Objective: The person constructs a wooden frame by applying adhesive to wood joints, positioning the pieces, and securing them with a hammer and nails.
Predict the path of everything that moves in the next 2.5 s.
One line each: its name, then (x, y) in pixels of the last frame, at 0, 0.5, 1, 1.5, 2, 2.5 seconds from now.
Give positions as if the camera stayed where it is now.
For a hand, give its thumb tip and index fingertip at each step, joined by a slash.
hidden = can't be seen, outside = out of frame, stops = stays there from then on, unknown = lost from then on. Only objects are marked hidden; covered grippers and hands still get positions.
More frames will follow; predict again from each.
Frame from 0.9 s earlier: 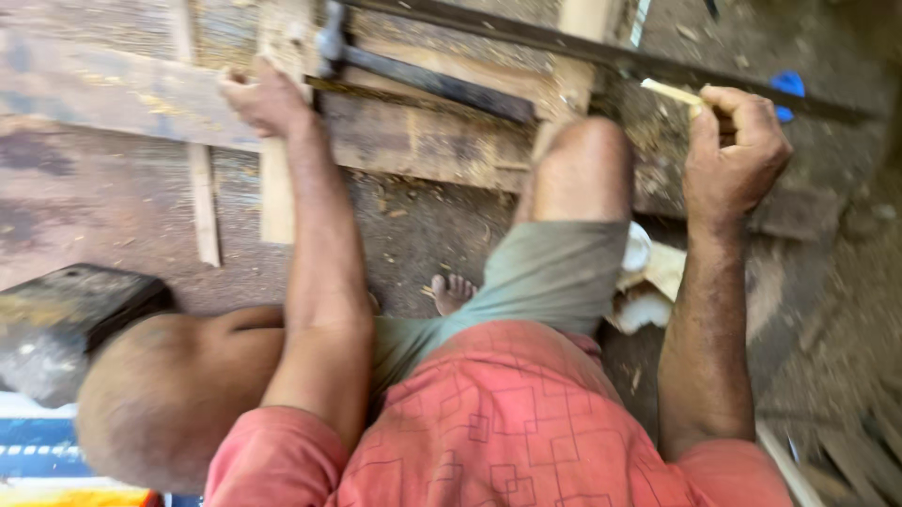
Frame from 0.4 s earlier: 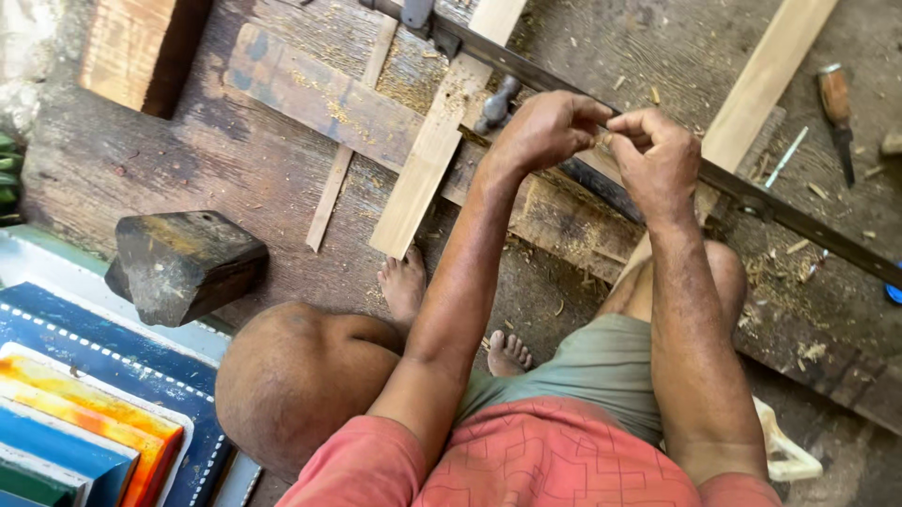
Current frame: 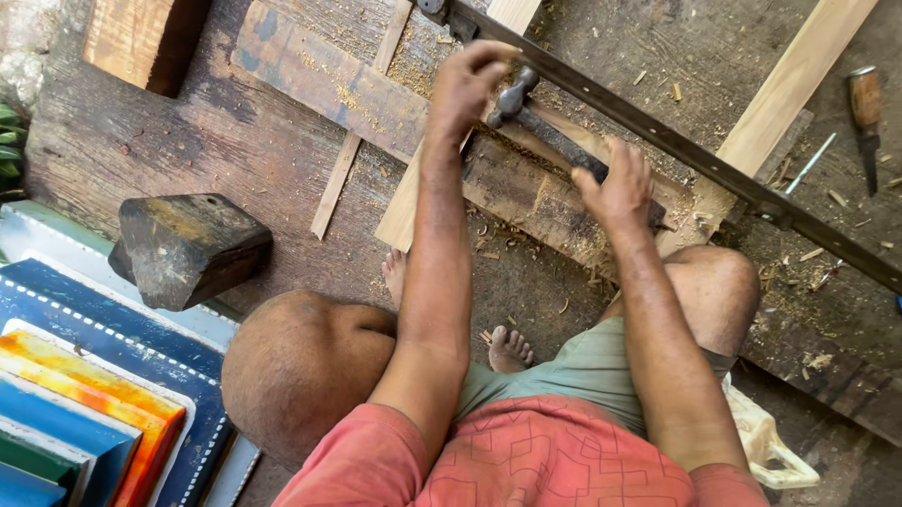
ball-peen hammer with dark handle: (564, 145) (564, 145) (559, 143) (557, 89) (542, 110) (589, 96)
small wooden peg: (537, 95) (456, 64) (454, 66) (464, 67) (464, 79) (464, 79)
left hand: (505, 69)/(513, 58) (454, 73)/(450, 62) (452, 70)/(447, 58) (462, 77)/(460, 68) (443, 113)/(434, 90) (444, 112)/(440, 105)
right hand: (579, 173)/(607, 141) (579, 197)/(614, 150) (585, 187)/(613, 153) (544, 169)/(566, 153) (530, 175)/(557, 142) (551, 169)/(587, 139)

